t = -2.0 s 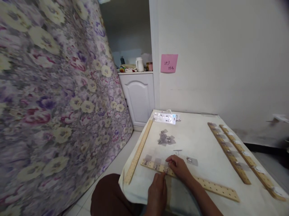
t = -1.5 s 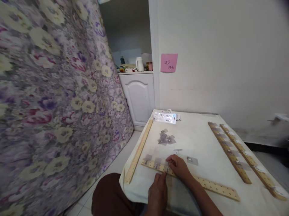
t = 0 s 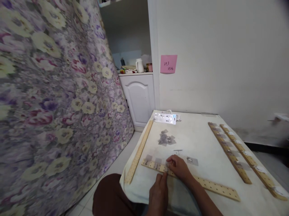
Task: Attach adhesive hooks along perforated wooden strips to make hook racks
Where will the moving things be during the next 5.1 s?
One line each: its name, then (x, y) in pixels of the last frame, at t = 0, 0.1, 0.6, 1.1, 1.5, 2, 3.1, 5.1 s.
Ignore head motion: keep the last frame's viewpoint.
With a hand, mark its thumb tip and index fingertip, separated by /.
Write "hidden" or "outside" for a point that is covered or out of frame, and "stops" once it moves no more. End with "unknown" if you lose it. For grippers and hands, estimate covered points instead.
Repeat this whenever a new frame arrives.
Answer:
perforated wooden strip: (186, 178) (186, 178) (186, 178) (186, 178) (186, 178) (186, 178) (187, 178) (178, 164)
clear adhesive hook: (167, 168) (167, 168) (168, 168) (168, 167) (168, 167) (168, 168) (166, 159) (166, 159)
left hand: (163, 184)/(167, 172) (163, 184)/(167, 172) (163, 177)/(167, 176) (163, 177)/(167, 176) (163, 177)/(167, 177) (163, 177)/(167, 175) (166, 180)/(168, 183) (165, 180)/(167, 181)
right hand: (170, 164)/(168, 162) (170, 165)/(168, 162) (170, 163)/(168, 162) (170, 165)/(168, 162) (170, 165)/(168, 162) (168, 167)/(168, 163) (184, 181)/(183, 176) (195, 162)/(195, 158)

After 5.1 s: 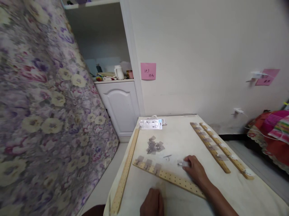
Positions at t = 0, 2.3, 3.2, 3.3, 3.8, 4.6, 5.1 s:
clear adhesive hook: (182, 163) (169, 176) (169, 177) (169, 177) (169, 176) (168, 177) (168, 174)
left hand: (159, 196)/(161, 198) (163, 200)/(166, 182) stops
right hand: (186, 167)/(185, 162) (169, 169)/(165, 169) (170, 169)/(166, 169) (170, 169)/(166, 169) (169, 172)/(166, 169) (168, 175)/(167, 168) (173, 164)/(172, 165)

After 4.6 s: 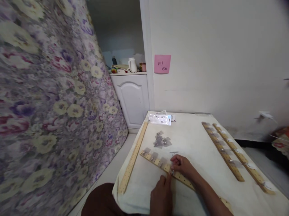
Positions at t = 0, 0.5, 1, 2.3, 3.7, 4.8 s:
clear adhesive hook: (174, 153) (174, 153) (175, 152) (191, 181) (187, 176) (186, 176)
left hand: (166, 189)/(171, 174) (164, 190)/(170, 174) (166, 191)/(170, 176) (190, 179)/(189, 190) (179, 197)/(184, 180) (178, 198)/(183, 181)
right hand: (173, 169)/(172, 162) (179, 160)/(177, 160) (181, 152)/(180, 154) (196, 183)/(196, 183) (191, 171)/(189, 171) (190, 171)/(189, 171)

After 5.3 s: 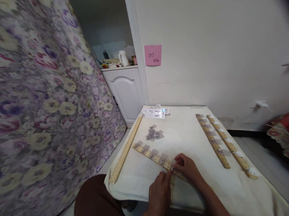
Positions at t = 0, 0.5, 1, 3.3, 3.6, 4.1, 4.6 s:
clear adhesive hook: hidden hidden hidden (174, 145) (188, 171) (185, 171) (185, 171)
right hand: (174, 166)/(176, 162) (175, 167)/(176, 161) (175, 167)/(175, 161) (176, 141)/(177, 143) (188, 164)/(187, 164) (188, 166)/(187, 168) (189, 167)/(187, 168)

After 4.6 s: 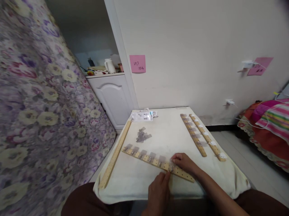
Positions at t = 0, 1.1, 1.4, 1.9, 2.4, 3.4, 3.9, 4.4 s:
clear adhesive hook: hidden hidden hidden hidden hidden (146, 137) (145, 137) (169, 140)
right hand: (173, 161)/(172, 163) (174, 162)/(173, 163) (173, 164)/(173, 163) (172, 166)/(173, 163) (173, 166)/(172, 161) (155, 141)/(153, 141) (150, 139)/(149, 136) (173, 137)/(173, 138)

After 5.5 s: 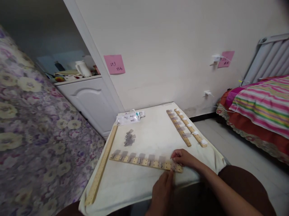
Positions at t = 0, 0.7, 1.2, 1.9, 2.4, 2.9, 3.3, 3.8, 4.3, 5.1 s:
right hand: (175, 161)/(173, 160) (175, 161)/(173, 160) (175, 161)/(173, 160) (174, 163)/(172, 161) (174, 163)/(172, 161) (174, 165)/(172, 160) (174, 165)/(172, 159) (181, 175)/(179, 164) (178, 163)/(177, 155) (174, 164)/(172, 159)

